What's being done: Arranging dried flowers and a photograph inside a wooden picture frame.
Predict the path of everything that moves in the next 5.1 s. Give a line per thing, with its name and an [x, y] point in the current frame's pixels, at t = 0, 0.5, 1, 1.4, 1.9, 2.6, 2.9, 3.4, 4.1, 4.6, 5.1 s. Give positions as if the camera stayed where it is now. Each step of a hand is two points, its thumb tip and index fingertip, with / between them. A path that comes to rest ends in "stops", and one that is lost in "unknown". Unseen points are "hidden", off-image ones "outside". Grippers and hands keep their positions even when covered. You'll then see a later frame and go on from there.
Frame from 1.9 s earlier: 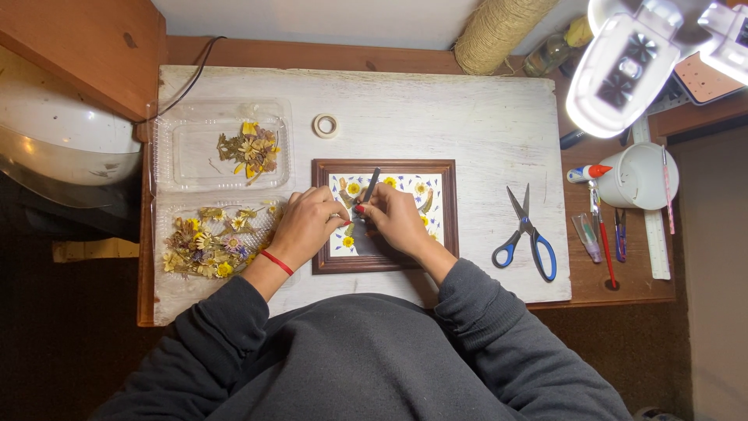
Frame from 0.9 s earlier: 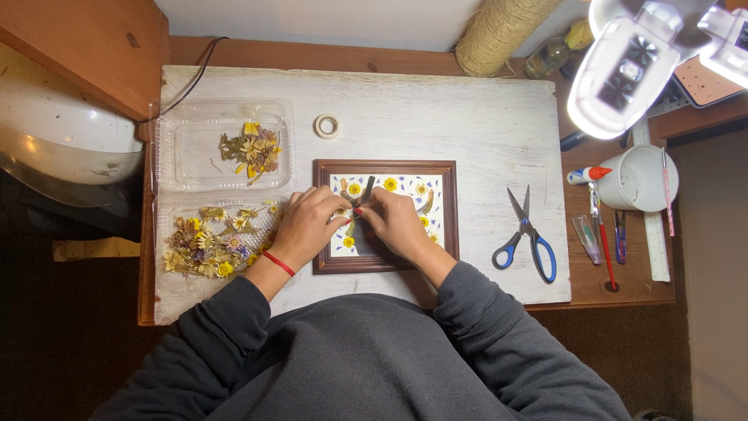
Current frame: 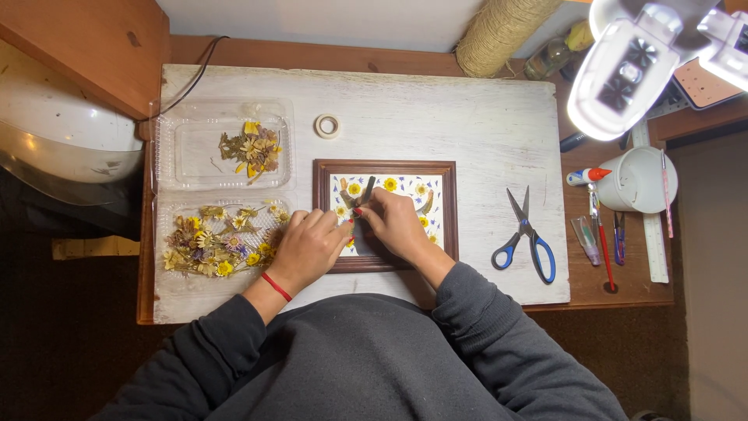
left hand: [349, 240]/[349, 226] [334, 214]/[347, 214] [334, 213]/[347, 215] [335, 212]/[348, 216] [332, 216]/[347, 219] [330, 212]/[346, 213] [331, 214]/[344, 218] [330, 211]/[346, 211] [332, 216]/[345, 220] stops

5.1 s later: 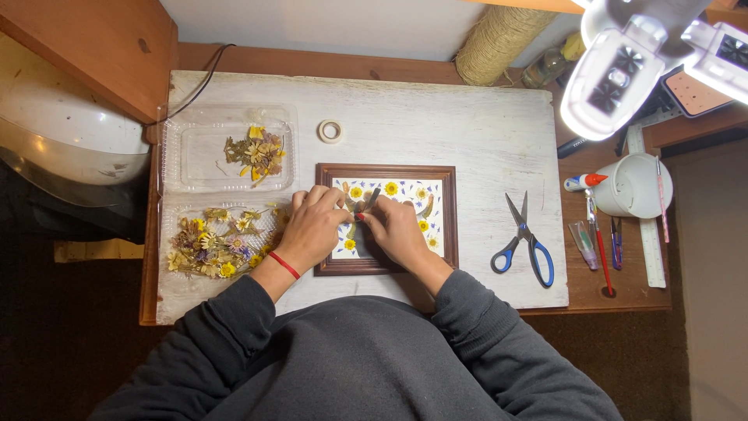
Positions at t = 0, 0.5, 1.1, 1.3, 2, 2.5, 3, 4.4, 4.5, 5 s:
black curved tweezers: [369, 203] [370, 210] [387, 206] [370, 226] [359, 221] [418, 183] [485, 168] [465, 186] stops
small white tape roll: [330, 131] [330, 131] [330, 131] [330, 131] [330, 131] [330, 131] [341, 131] [376, 249] [378, 259] [379, 284]
left hand: [334, 220]/[351, 224] [334, 219]/[350, 222] [321, 211]/[340, 210] [304, 214]/[323, 205] [287, 220]/[304, 206] [322, 152]/[329, 139] [340, 142]/[336, 135] [375, 274]/[375, 262] [378, 286]/[376, 276] [379, 298]/[386, 265]
right hand: [363, 215]/[368, 211] [367, 218]/[365, 212] [378, 219]/[380, 215] [373, 239]/[377, 232] [362, 235]/[368, 235] [413, 194]/[416, 198] [480, 177]/[490, 171] [399, 252]/[399, 249] [400, 259]/[399, 256] [392, 279]/[390, 270]

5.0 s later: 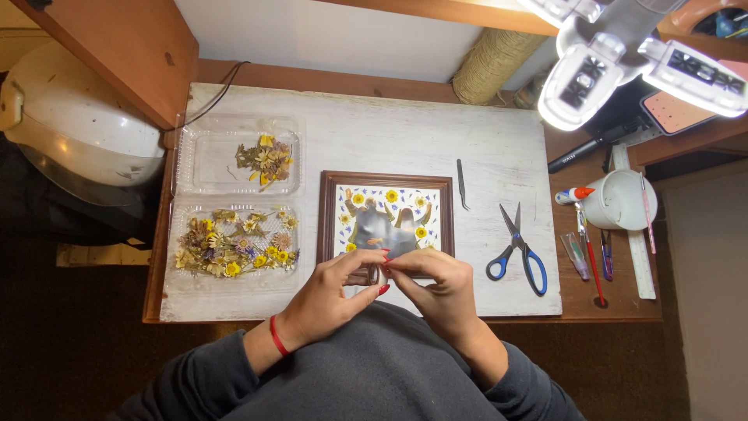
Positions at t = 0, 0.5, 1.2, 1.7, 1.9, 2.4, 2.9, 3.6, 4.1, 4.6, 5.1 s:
small white tape roll: [380, 275] [378, 274] [378, 275] [381, 270] [384, 275] [390, 278] [395, 284] [396, 284] [394, 282] [394, 268] [363, 152]
blue and black scissors: [517, 241] [514, 239] [515, 242] [506, 299] [471, 296] [467, 283] [461, 283] [459, 283] [457, 284] [454, 280] [526, 235]
left hand: [379, 288]/[387, 257] [381, 290]/[384, 265] [380, 294]/[385, 267] [379, 291]/[388, 259] [380, 295]/[393, 261] [384, 299]/[401, 270] [387, 302]/[404, 275] [387, 303]/[403, 275] [385, 300]/[402, 270] [390, 285]/[405, 244] [361, 165]/[359, 140]
right hand: [393, 270]/[391, 262] [492, 262]/[516, 240] [502, 274]/[531, 242] [522, 343]/[506, 281] [507, 327]/[480, 280] [509, 308]/[481, 273] [501, 306]/[474, 273] [498, 308]/[470, 273] [496, 312]/[470, 275] [476, 311]/[455, 276] [518, 261]/[538, 249]

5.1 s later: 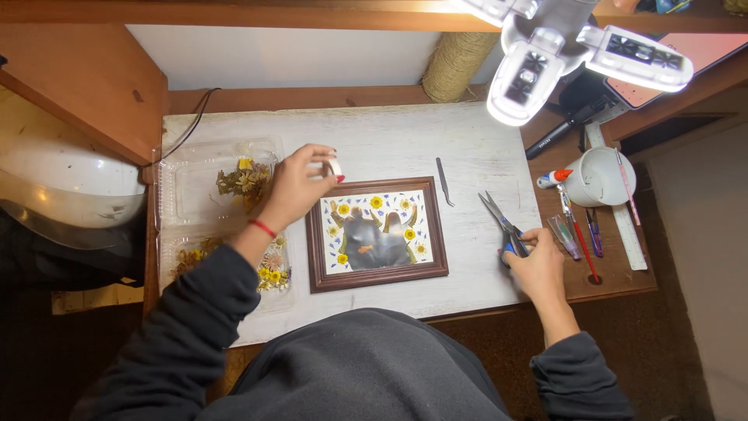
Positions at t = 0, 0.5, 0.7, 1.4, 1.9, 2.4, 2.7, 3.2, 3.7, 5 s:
small white tape roll: [334, 167] [324, 162] stops
left hand: [337, 179]/[333, 154] [335, 164]/[335, 146] [354, 172]/[362, 152] [389, 254]/[402, 220] [385, 256]/[401, 223] [383, 254]/[401, 225] [384, 258]/[399, 226] [378, 249]/[401, 223] [339, 209]/[397, 247] [352, 227]/[386, 257]
right hand: [507, 253]/[525, 239] [508, 257]/[515, 240] [500, 236]/[506, 225] [418, 234]/[400, 226] [416, 239]/[400, 232] [413, 239]/[398, 232] [415, 237]/[400, 231] [415, 236]/[399, 232] [414, 258]/[429, 237] [402, 262]/[417, 251]

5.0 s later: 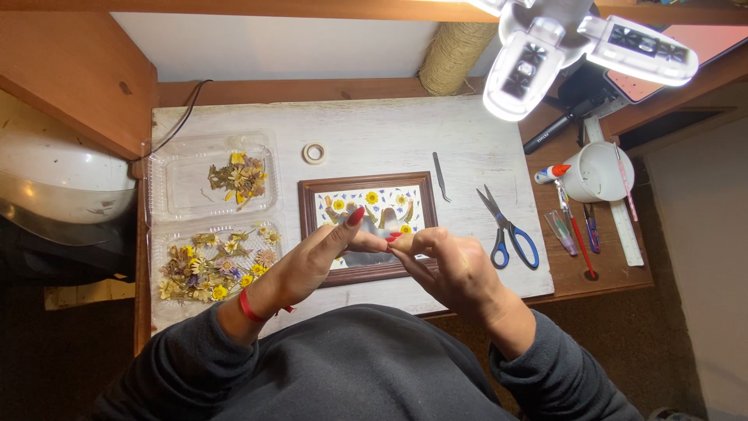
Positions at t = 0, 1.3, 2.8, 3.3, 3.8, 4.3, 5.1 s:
black curved tweezers: [439, 177] [439, 177] [439, 177] [439, 177] [439, 177] [439, 168] [395, 193]
left hand: [346, 218]/[382, 249] [348, 223]/[382, 246] [314, 223]/[357, 227] [306, 239]/[343, 236] [254, 259]/[304, 210] [199, 255]/[276, 202] [291, 305]/[316, 212]
right hand: [398, 253]/[413, 242] [394, 258]/[417, 245] [471, 208]/[489, 203] [475, 215]/[475, 210] [415, 216]/[424, 223] [440, 175]/[449, 174] [390, 205]/[381, 199]

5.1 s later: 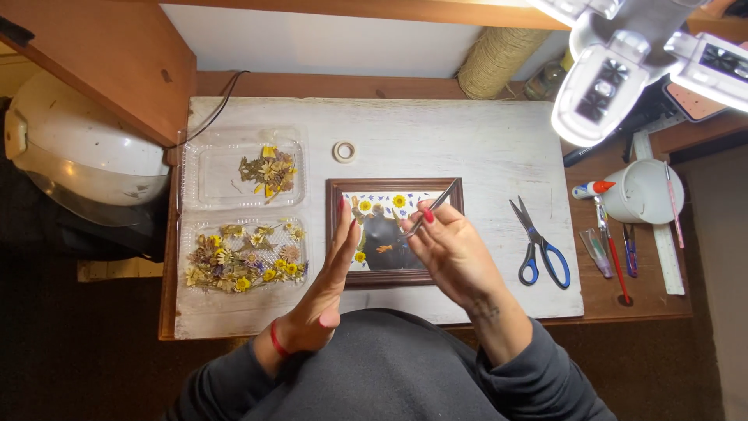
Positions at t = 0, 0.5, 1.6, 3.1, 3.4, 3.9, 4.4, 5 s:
left hand: [328, 318]/[355, 222] [318, 329]/[370, 233] [340, 319]/[373, 233] [331, 313]/[373, 229] [333, 312]/[375, 232] [329, 313]/[374, 232] [322, 309]/[373, 230] [298, 286]/[374, 231]
right hand: [426, 217]/[417, 210] [416, 219]/[412, 209] [415, 216]/[414, 214] [410, 215]/[409, 209] [411, 217]/[410, 216] [412, 216]/[411, 210] [413, 214]/[411, 210] [407, 221]/[408, 213]

